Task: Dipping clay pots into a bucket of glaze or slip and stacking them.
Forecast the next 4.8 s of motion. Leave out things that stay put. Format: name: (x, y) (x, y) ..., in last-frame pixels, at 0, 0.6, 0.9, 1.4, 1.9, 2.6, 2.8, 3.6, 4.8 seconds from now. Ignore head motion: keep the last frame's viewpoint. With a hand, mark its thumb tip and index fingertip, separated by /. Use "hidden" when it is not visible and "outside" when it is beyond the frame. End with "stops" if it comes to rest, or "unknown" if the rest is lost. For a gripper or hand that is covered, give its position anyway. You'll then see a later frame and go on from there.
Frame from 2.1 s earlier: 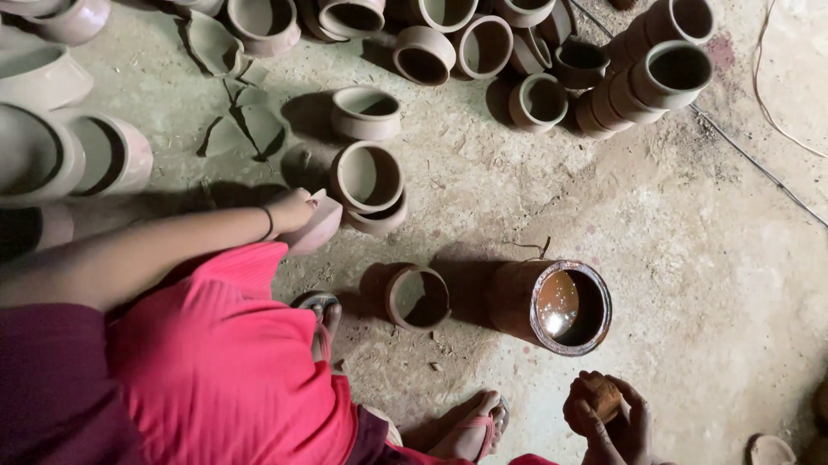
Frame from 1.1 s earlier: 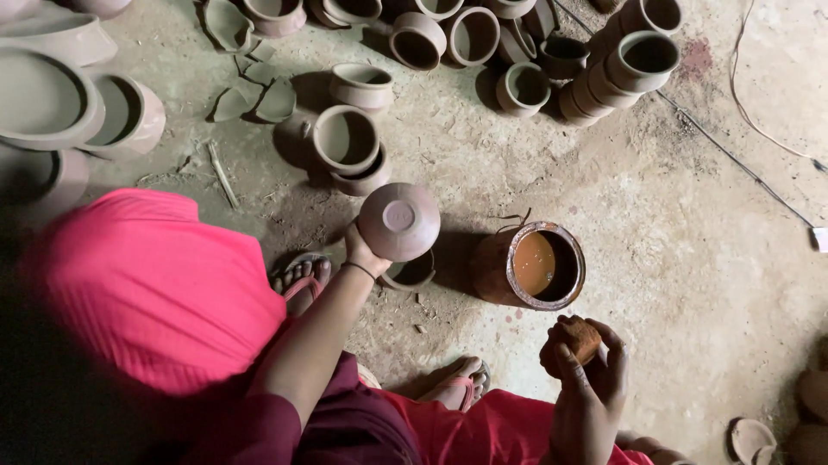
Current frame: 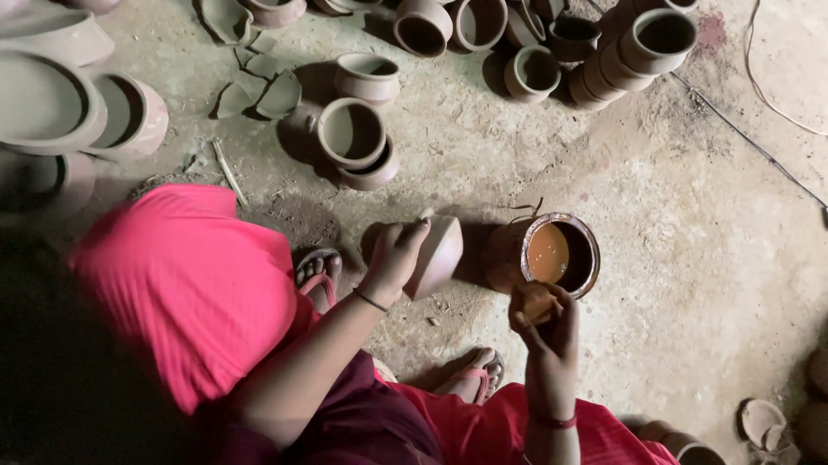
small clay pot: (433, 254) (451, 250) (456, 251) (454, 247) (441, 233) (411, 233) (408, 232) (415, 237) (438, 250)
slip-soaked brown sponge: (534, 305) (478, 256) (459, 268) (466, 255) (487, 258) (558, 261) (559, 255) (569, 249) (454, 253)
left hand: (429, 222)/(434, 243) (418, 210)/(440, 214) (423, 216)/(442, 226) (420, 216)/(439, 223) (397, 207)/(420, 200) (379, 204)/(392, 200) (378, 204)/(391, 202) (387, 209)/(401, 207) (418, 213)/(433, 230)
right hand: (519, 318)/(543, 285) (480, 267)/(479, 245) (464, 271)/(464, 257) (474, 263)/(468, 245) (492, 268)/(487, 247) (554, 262)/(559, 254) (558, 255)/(558, 253) (563, 248)/(567, 242) (450, 266)/(440, 249)

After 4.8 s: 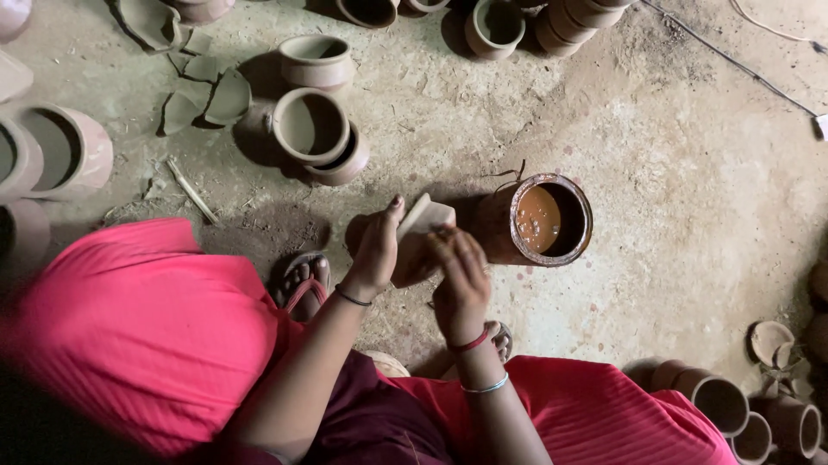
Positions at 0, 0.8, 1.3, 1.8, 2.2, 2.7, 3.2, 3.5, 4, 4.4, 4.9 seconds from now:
small clay pot: (420, 236) (420, 248) (415, 242) (439, 247) (440, 251) (430, 243) (429, 223) (422, 209) (426, 213) (433, 211) (432, 246)
slip-soaked brown sponge: (437, 243) (457, 251) (418, 271) (483, 251) (485, 252) (454, 245) (478, 229) (418, 268) (487, 224) (459, 235) (476, 237)
left hand: (392, 202)/(412, 215) (405, 202)/(412, 211) (396, 199)/(413, 211) (423, 232)/(419, 249) (412, 228)/(410, 247) (414, 211)/(414, 234) (371, 190)/(402, 182) (362, 188)/(392, 178) (349, 187)/(399, 187) (398, 218)/(431, 208) (411, 215)/(428, 232)
right hand: (435, 257)/(421, 242) (456, 263)/(450, 237) (439, 279)/(418, 260) (475, 255)/(482, 228) (480, 263)/(477, 233) (465, 257)/(463, 235) (491, 240)/(491, 214) (414, 282)/(400, 266) (475, 237)/(482, 208) (465, 247)/(454, 223) (482, 246)/(470, 225)

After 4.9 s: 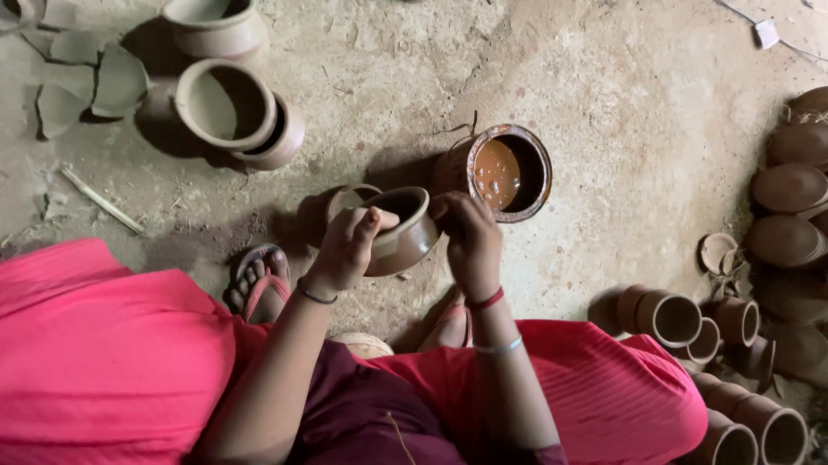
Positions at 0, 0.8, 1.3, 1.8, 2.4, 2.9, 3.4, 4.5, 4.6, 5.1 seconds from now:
small clay pot: (397, 230) (399, 177) (392, 196) (390, 193) (398, 191) (395, 195) (380, 186) (359, 209) (360, 211) (373, 210)
slip-soaked brown sponge: (442, 213) (428, 204) (432, 210) (425, 202) (429, 206) (431, 236) (422, 227) (404, 226) (406, 231) (443, 201)
left hand: (369, 202)/(390, 213) (399, 228)/(419, 197) (355, 228)/(397, 191) (400, 247)/(411, 195) (427, 270)/(428, 210) (334, 199)/(391, 173) (328, 211)/(367, 186) (316, 179)/(341, 183) (324, 180)/(346, 183) (304, 177)/(309, 169)
right hand: (449, 221)/(435, 201) (442, 214)/(430, 190) (433, 217)/(422, 197) (432, 209)/(421, 190) (426, 206)/(421, 181) (437, 239)/(433, 223) (421, 227)/(420, 211) (401, 233)/(408, 215) (402, 236)/(409, 218) (448, 208)/(450, 212)

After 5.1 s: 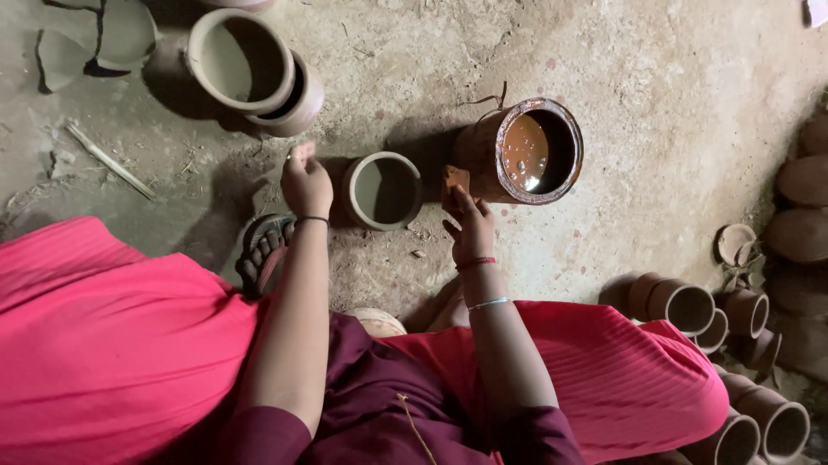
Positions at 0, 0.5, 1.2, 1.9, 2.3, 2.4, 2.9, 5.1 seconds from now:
small clay pot: (383, 191) (378, 193) (378, 198) (385, 196) (390, 194) (393, 190) (390, 193) (564, 357)
slip-soaked brown sponge: (455, 183) (396, 157) (363, 188) (408, 166) (421, 225) (454, 223) (418, 230) (515, 356)
left hand: (312, 155)/(316, 146) (358, 219)/(340, 195) (377, 232)/(343, 177) (379, 227)/(341, 179) (378, 222)/(341, 177) (378, 220)/(337, 179) (379, 221)/(337, 190) unknown
right hand: (461, 192)/(462, 195) (388, 165)/(403, 138) (385, 197)/(348, 178) (396, 178)/(402, 149) (428, 234)/(407, 234) (452, 232)/(444, 219) (410, 211)/(411, 225) (536, 367)/(531, 363)

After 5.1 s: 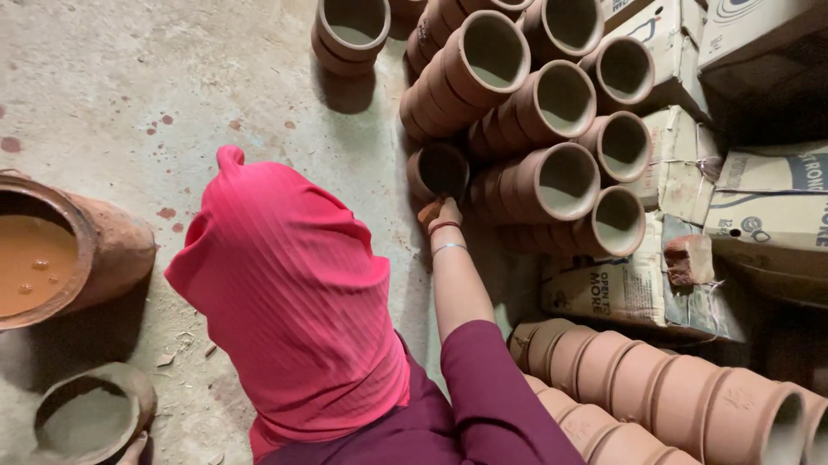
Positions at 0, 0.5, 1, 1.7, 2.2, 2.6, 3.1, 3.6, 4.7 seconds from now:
slip-soaked brown sponge: (430, 212) (332, 114) outside outside outside outside outside outside outside
right hand: (448, 193)/(443, 194) (355, 70)/(349, 94) outside outside outside outside outside outside outside

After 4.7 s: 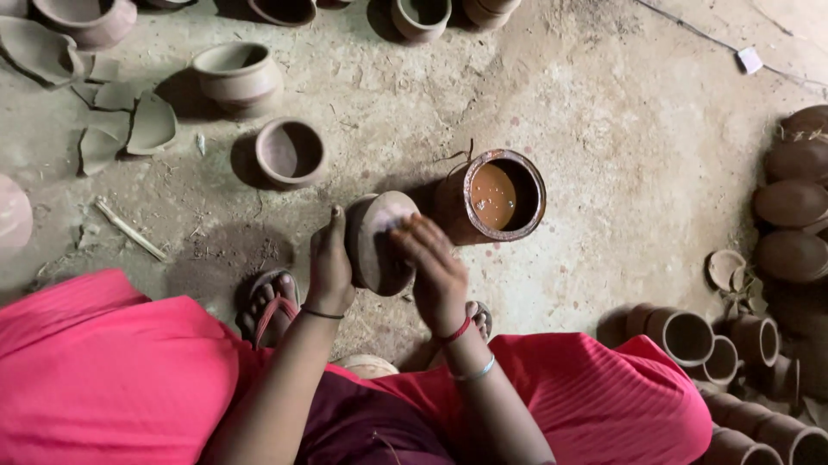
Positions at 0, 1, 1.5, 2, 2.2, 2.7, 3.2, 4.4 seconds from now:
wide-rimmed clay pot: (383, 242) (407, 235) (386, 242) (378, 241) (401, 229) (399, 232) (387, 235) (411, 206)
slip-soaked brown sponge: (400, 238) (445, 244) (424, 228) (401, 243) (436, 250) (437, 229) (411, 231) (443, 224)
left hand: (326, 205)/(356, 202) (371, 207)/(382, 234) (328, 201)/(370, 222) (339, 196)/(356, 204) (355, 216)/(350, 229) (376, 208)/(372, 243) (361, 196)/(380, 233) (389, 221)/(424, 202)
right hand: (414, 246)/(398, 229) (453, 235)/(449, 212) (436, 245)/(422, 219) (416, 251)/(395, 236) (437, 239)/(432, 210) (433, 234)/(426, 213) (420, 241)/(404, 216) (442, 232)/(439, 211)

